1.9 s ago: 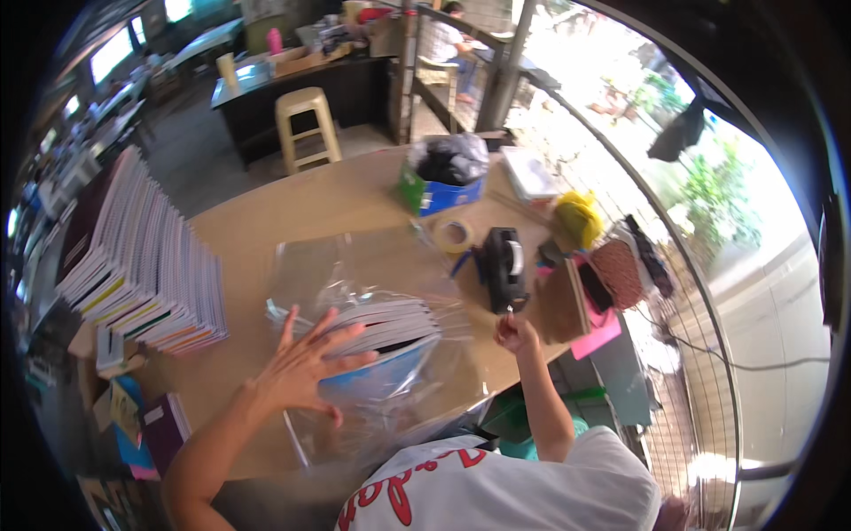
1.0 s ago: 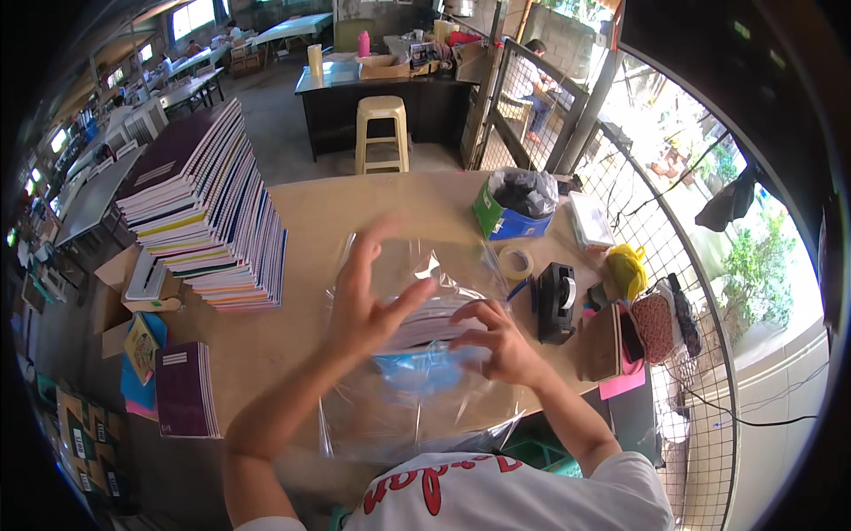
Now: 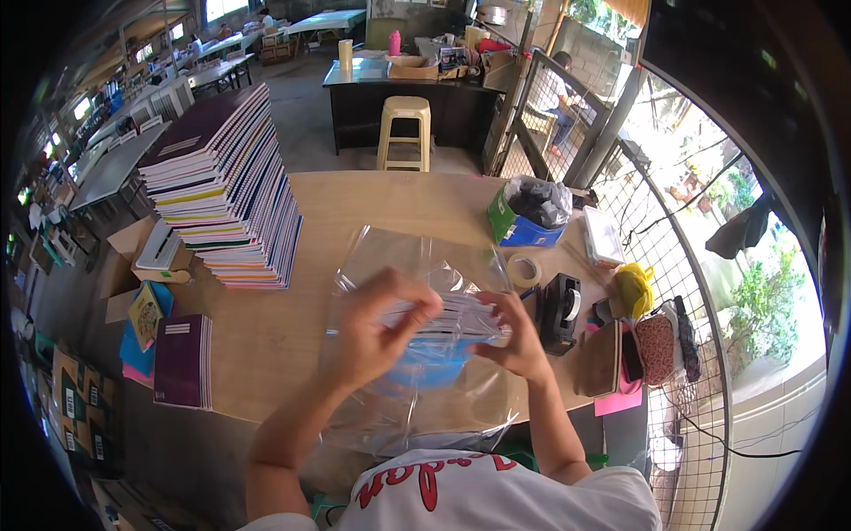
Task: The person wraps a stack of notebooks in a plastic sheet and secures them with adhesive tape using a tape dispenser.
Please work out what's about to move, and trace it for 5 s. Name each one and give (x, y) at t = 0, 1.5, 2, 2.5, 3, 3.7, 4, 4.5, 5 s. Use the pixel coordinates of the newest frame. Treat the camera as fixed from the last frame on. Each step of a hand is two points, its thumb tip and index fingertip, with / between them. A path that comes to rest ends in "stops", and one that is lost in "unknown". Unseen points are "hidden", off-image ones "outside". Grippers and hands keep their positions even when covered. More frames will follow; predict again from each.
clear plastic sheet: (441, 321) (438, 318) (433, 313) (447, 302) (444, 309) (444, 315) (445, 317) (455, 327) (459, 326)
left hand: (443, 342)/(436, 295) (420, 328)/(411, 324) (411, 308)/(399, 307) (425, 301)/(409, 272) (419, 296)/(418, 294) (411, 300)/(411, 300) (413, 313)/(411, 296) (436, 355)/(449, 310) (433, 351)/(444, 300)
right hand: (472, 335)/(480, 319) (479, 318)/(484, 311) (473, 301)/(475, 298) (475, 296)/(490, 269) (476, 303)/(469, 282) (448, 340)/(447, 330) (446, 352)/(445, 345) (461, 367)/(443, 354) (528, 327)/(540, 298)

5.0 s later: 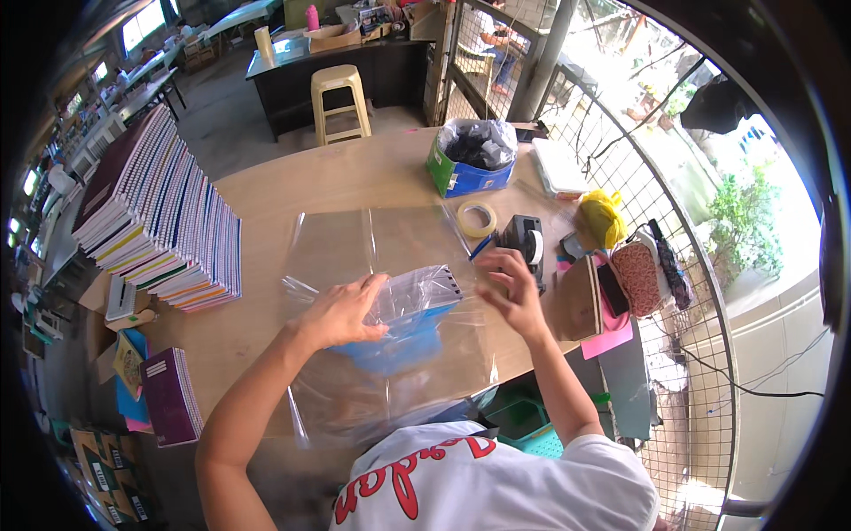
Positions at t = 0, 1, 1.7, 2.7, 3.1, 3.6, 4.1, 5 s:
clear plastic sheet: (406, 300) (396, 301) (397, 299) (396, 299) (385, 294) (394, 289) (395, 293) (392, 314)
left hand: (383, 333)/(384, 276) (379, 321)/(369, 267) (411, 359)/(356, 292) (371, 308)/(365, 306) (348, 300)/(333, 303) (353, 295)/(334, 284) (353, 301)/(353, 294) (347, 326)/(344, 309)
right hand: (484, 286)/(491, 251) (428, 303)/(424, 269) (422, 309)/(417, 261) (435, 321)/(432, 280) (425, 289)/(427, 279) (424, 281)/(433, 270) (419, 280)/(411, 262) (408, 354)/(397, 354)

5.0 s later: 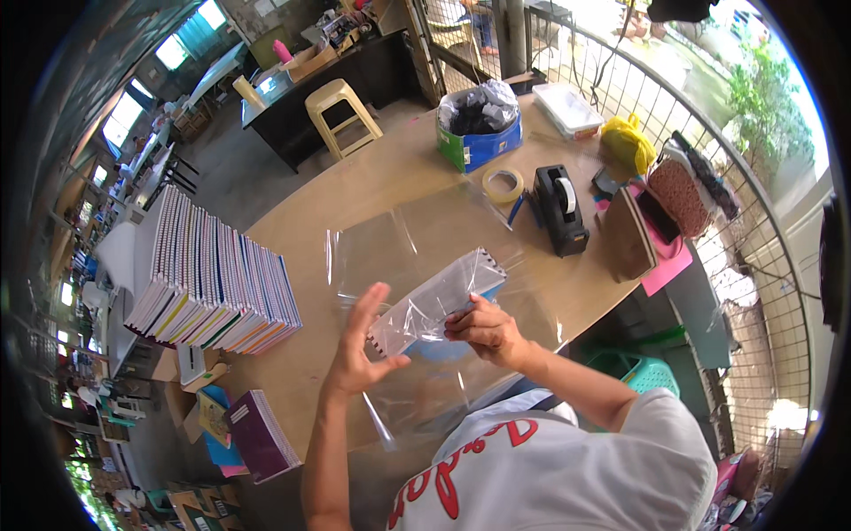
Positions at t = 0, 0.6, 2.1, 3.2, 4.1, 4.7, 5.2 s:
stack of spiral notebooks with blue and purple covers: (436, 308) (452, 306) (465, 338) (257, 439) (242, 430) stops
clear plastic sheet: (436, 303) (451, 292) (464, 335) (257, 439) (242, 430) stops
stack of spiral notebooks with blue and purple covers: (154, 259) (154, 259) (154, 259) (154, 259) (154, 259) (144, 258) (170, 236)
left hand: (394, 327)/(386, 312) (422, 333)/(409, 271) (446, 350)/(406, 309) (238, 446)/(239, 442) (150, 325)/(176, 309) (121, 295)/(133, 268) (135, 278)/(142, 292)
right hand: (462, 337)/(450, 341) (511, 305)/(502, 282) (529, 267)/(511, 291) (263, 443)/(271, 412) (157, 258)/(154, 251) (133, 197)/(149, 170) (166, 227)/(178, 225)

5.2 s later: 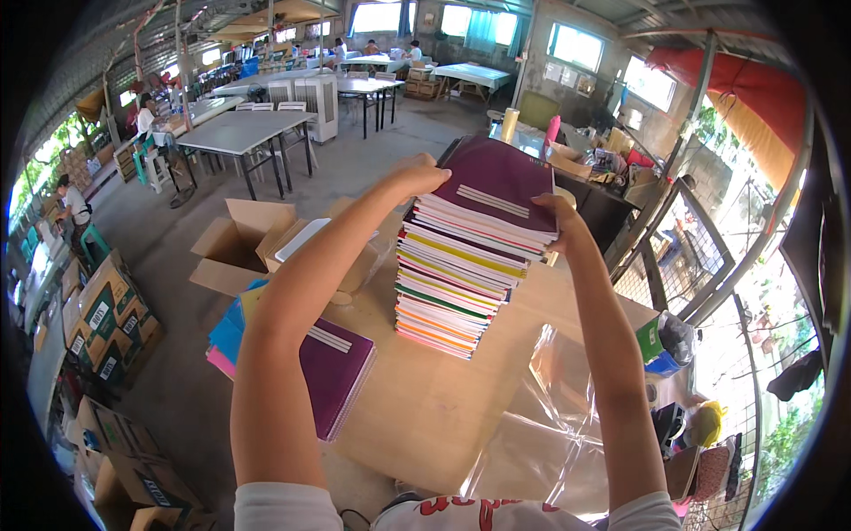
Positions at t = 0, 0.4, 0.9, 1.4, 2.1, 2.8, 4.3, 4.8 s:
stack of spiral notebooks with blue and purple covers: (489, 189) (552, 260) (625, 409) (593, 426) (598, 434) (600, 435) (601, 425) (598, 426)
left hand: (447, 172)/(428, 185) (472, 306)/(487, 236) (624, 408)/(613, 365) (596, 439)/(575, 387) (598, 441)/(590, 398) (603, 395)/(601, 391) (581, 430)/(568, 399) (583, 441)/(573, 402)
right hand: (535, 198)/(525, 202) (606, 279)/(591, 277) (630, 436)/(650, 411) (612, 450)/(627, 418) (624, 451)/(635, 426) (633, 453)/(641, 427) (593, 440)/(618, 370) (633, 442)/(645, 409)

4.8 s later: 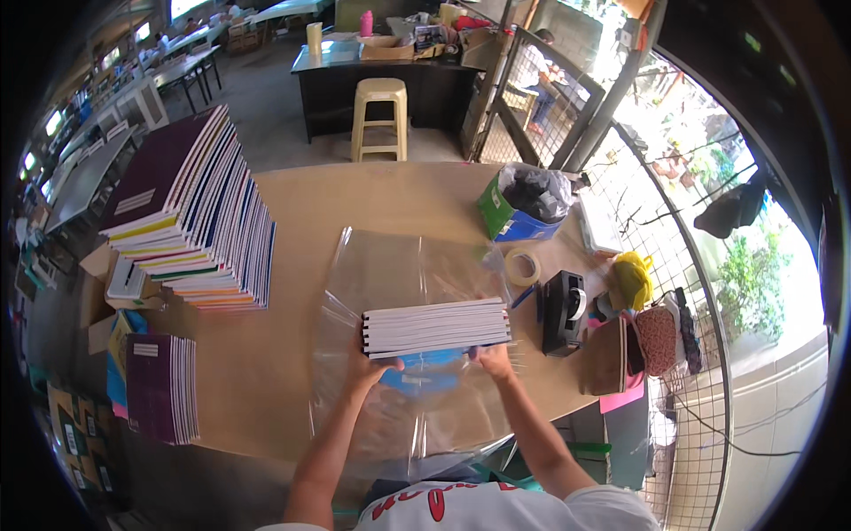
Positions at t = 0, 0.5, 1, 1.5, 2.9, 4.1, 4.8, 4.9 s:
stack of spiral notebooks with blue and purple covers: (435, 336) (460, 333) (421, 337) (425, 335) (414, 357) stops
clear plastic sheet: (419, 356) (419, 356) (419, 356) (419, 356) (400, 368) (413, 366) (410, 348) (405, 349)
left hand: (404, 369)/(376, 321) (409, 362)/(384, 332) (396, 372)/(406, 372) (401, 369)/(421, 381) (397, 453)/(395, 441) (306, 313)/(303, 303) (441, 392)/(435, 365) (435, 385)/(425, 361)
right hand: (472, 356)/(488, 299) (499, 302)/(498, 292) (394, 297)/(418, 297) (396, 298)/(424, 296) (390, 327)/(409, 309) (521, 342)/(522, 340) (433, 260)/(432, 263) (434, 257)/(430, 255)

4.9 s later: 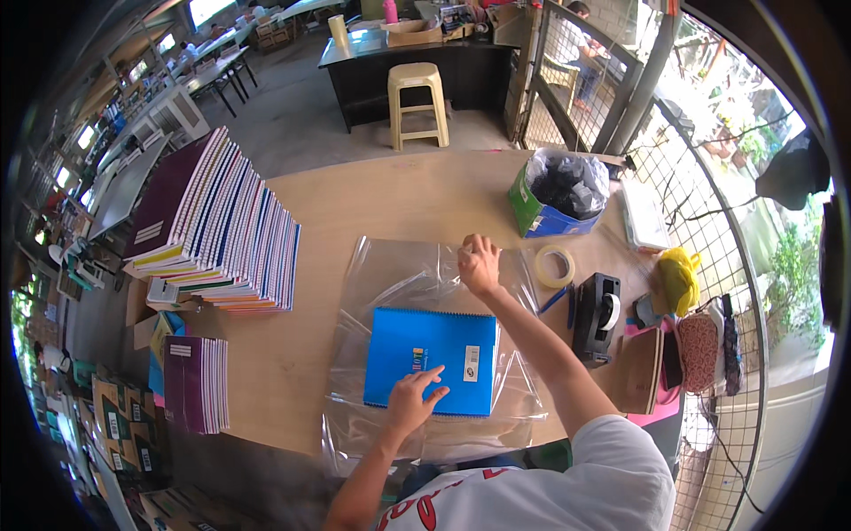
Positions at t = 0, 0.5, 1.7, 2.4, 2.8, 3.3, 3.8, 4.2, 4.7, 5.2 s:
clear plastic sheet: (435, 348) (432, 354) (432, 362) (439, 365) (441, 363) stops
left hand: (452, 393)/(445, 367) (440, 325)/(432, 344) (445, 376)/(429, 358) (447, 375)/(415, 348) (440, 425)/(452, 394) (453, 410)/(454, 374) (426, 389)/(433, 370) (440, 403)/(449, 378) (443, 408)/(447, 378) (451, 421)/(454, 377)
right hand: (467, 255)/(463, 253) (462, 353)/(447, 340) (444, 348)/(435, 335) (443, 372)/(440, 368) (447, 372)/(437, 365) (449, 371)/(440, 367) (462, 394)/(447, 369) (585, 355)/(590, 348) (597, 357)/(591, 361) (438, 375)/(430, 315)

